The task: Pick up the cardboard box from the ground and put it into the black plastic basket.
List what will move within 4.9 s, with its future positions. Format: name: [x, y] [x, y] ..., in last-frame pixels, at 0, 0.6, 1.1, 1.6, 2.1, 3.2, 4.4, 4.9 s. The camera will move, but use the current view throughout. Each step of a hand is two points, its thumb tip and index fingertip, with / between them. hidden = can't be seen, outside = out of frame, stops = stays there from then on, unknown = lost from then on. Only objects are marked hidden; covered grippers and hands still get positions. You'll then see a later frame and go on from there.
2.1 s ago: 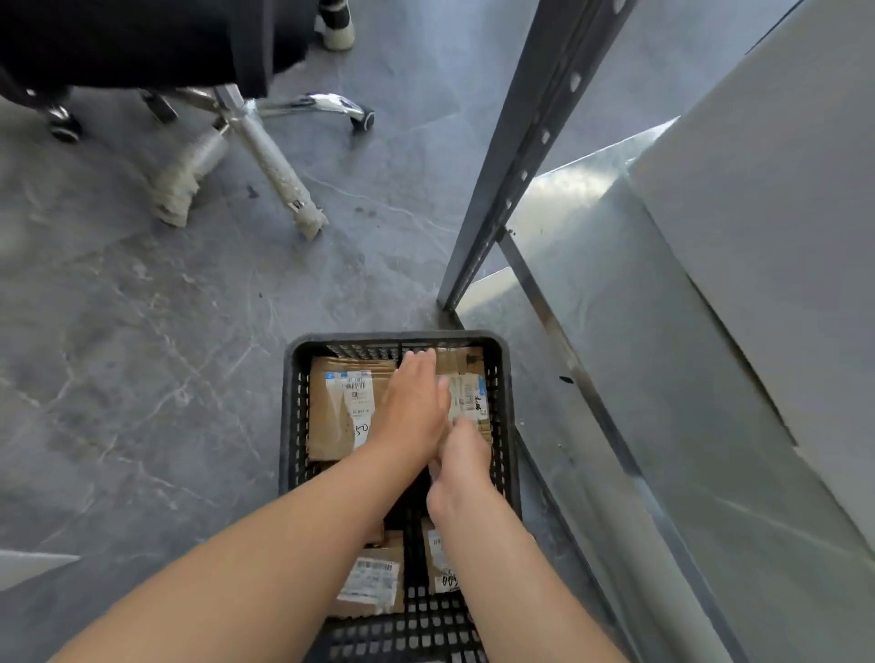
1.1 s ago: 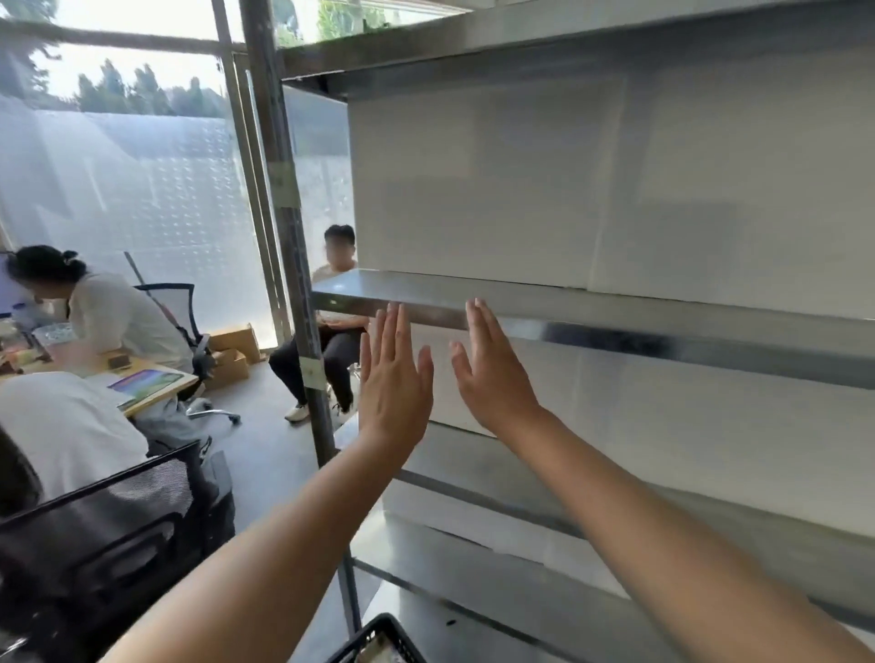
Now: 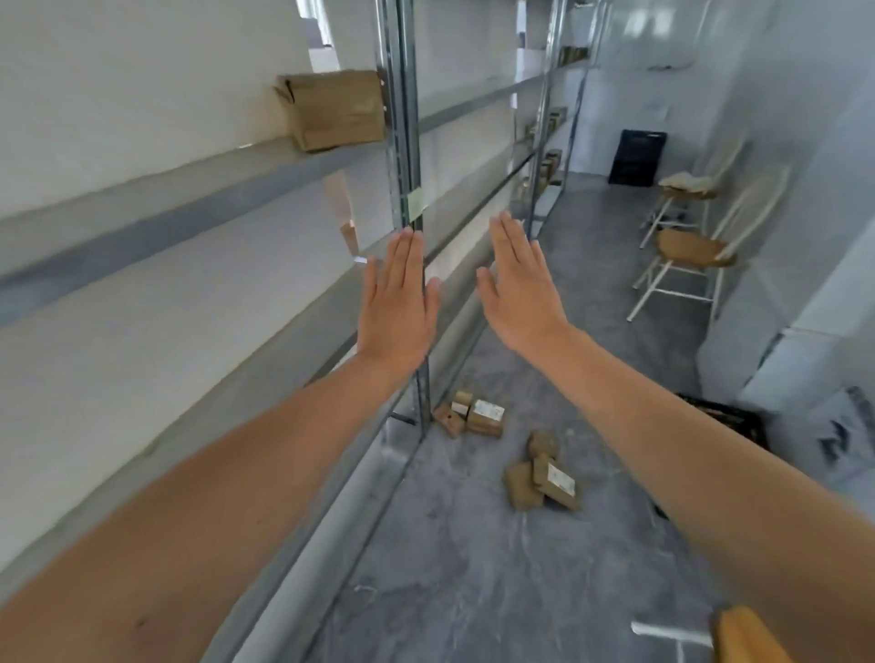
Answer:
cardboard box with blue-and-white label: [485, 417] [485, 417] [485, 417] [485, 417] [485, 417] [485, 417] [523, 280] [511, 182]
left hand: [430, 278]/[414, 237] [460, 271]/[452, 242] [499, 266]/[495, 248] [527, 259]/[522, 246] [515, 265]/[509, 261] [482, 414]/[473, 420] [519, 286]/[504, 268] [527, 176]/[510, 145]
right hand: [486, 264]/[499, 216] [529, 285]/[545, 257] [542, 283]/[551, 266] [564, 271]/[571, 257] [562, 274]/[566, 265] [505, 408]/[515, 400] [558, 272]/[547, 269] [552, 192]/[539, 176]

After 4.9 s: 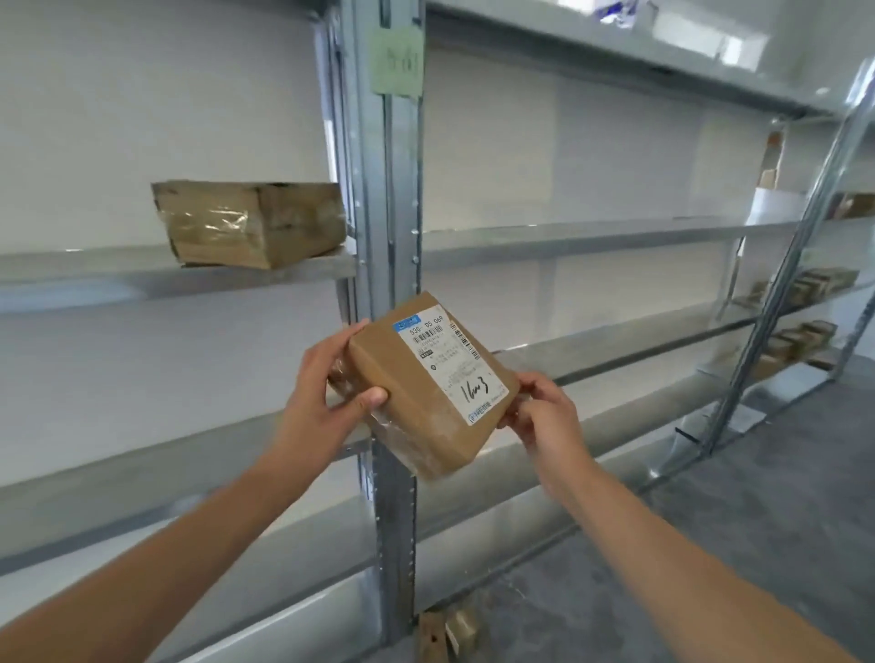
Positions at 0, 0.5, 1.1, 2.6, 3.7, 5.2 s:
cardboard box with blue-and-white label: [428, 383] outside hidden hidden outside outside
left hand: [392, 391]/[365, 327] outside unknown
right hand: [520, 428]/[498, 390] outside unknown

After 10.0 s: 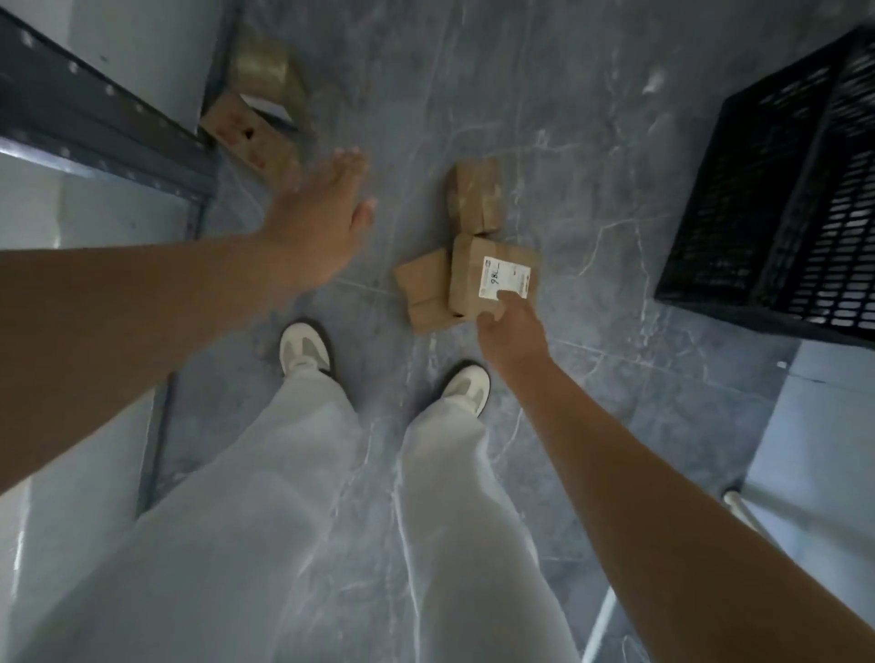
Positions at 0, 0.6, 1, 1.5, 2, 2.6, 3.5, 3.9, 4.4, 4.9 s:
cardboard box with large white label: [427, 290] [420, 287] [367, 142] hidden hidden hidden hidden hidden hidden outside
left hand: [365, 198]/[355, 156] [401, 264]/[411, 247] [308, 100]/[311, 92] unknown
right hand: [488, 315]/[497, 298] [428, 329]/[431, 308] [423, 143]/[407, 152] unknown

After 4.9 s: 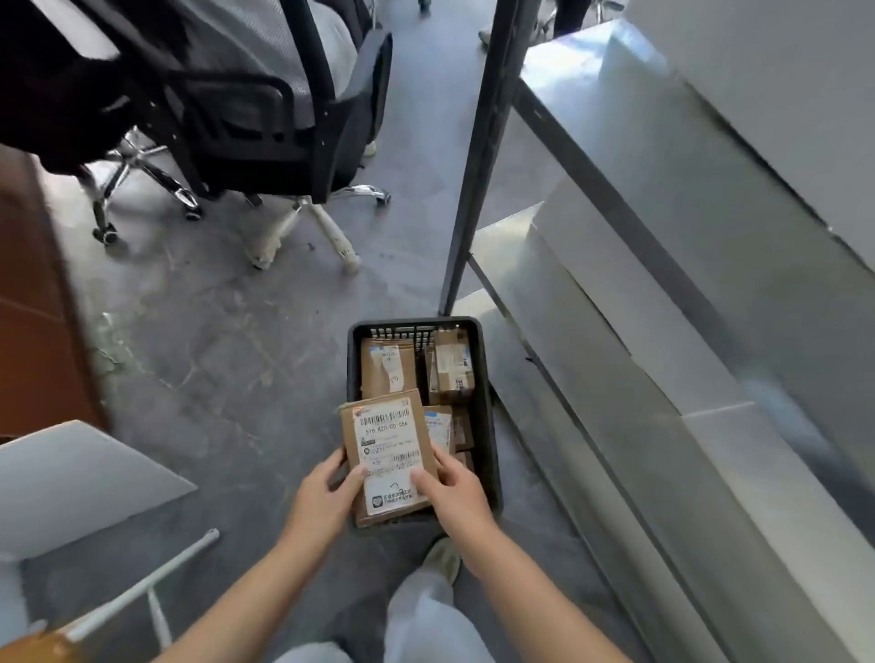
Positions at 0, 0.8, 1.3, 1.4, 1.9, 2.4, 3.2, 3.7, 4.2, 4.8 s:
cardboard box with large white label: [390, 455] [385, 426] [392, 412] [394, 406] [394, 406] hidden hidden hidden hidden hidden
left hand: [367, 468]/[363, 441] [374, 454]/[359, 437] [395, 444]/[389, 437] [393, 434]/[397, 427] [398, 236]/[389, 160] unknown
right hand: [411, 475]/[422, 443] [406, 456]/[409, 445] [399, 446]/[405, 428] [402, 433]/[406, 418] [411, 239]/[414, 170] unknown

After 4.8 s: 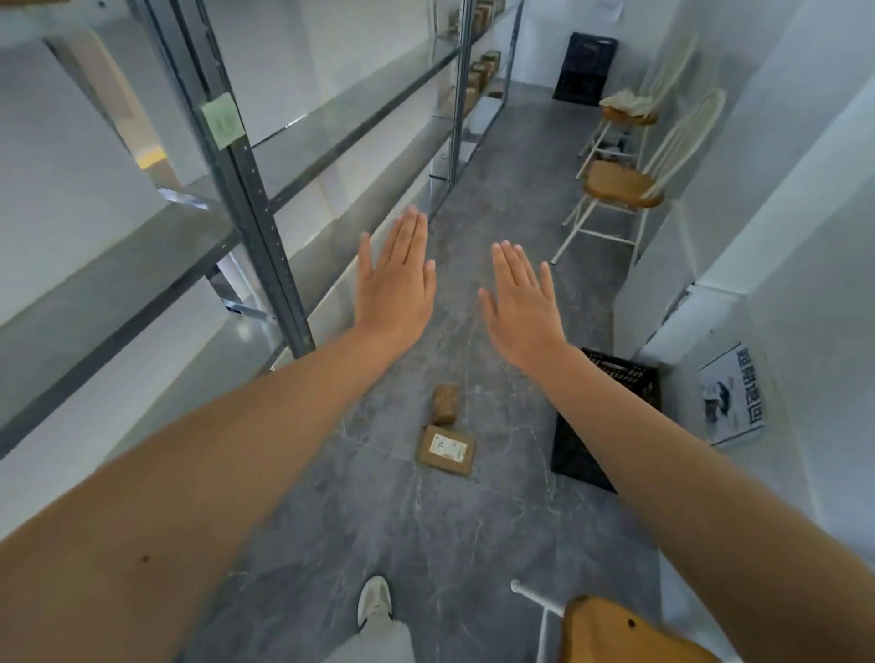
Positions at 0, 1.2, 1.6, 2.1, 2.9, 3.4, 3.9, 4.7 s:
small taped cardboard box with torn label: [444, 405] [444, 405] [444, 405] [447, 403] [407, 213] [350, 99] [100, 119] hidden
left hand: [425, 258]/[414, 212] [447, 301]/[440, 287] [427, 370]/[422, 359] [438, 398]/[438, 400] [391, 202]/[390, 211] [352, 72]/[311, 77] [67, 59]/outside unknown
right hand: [487, 285]/[501, 243] [498, 329]/[501, 316] [478, 380]/[483, 373] [458, 405]/[452, 399] [417, 202]/[412, 218] [357, 80]/[346, 103] [127, 57]/[119, 110] unknown

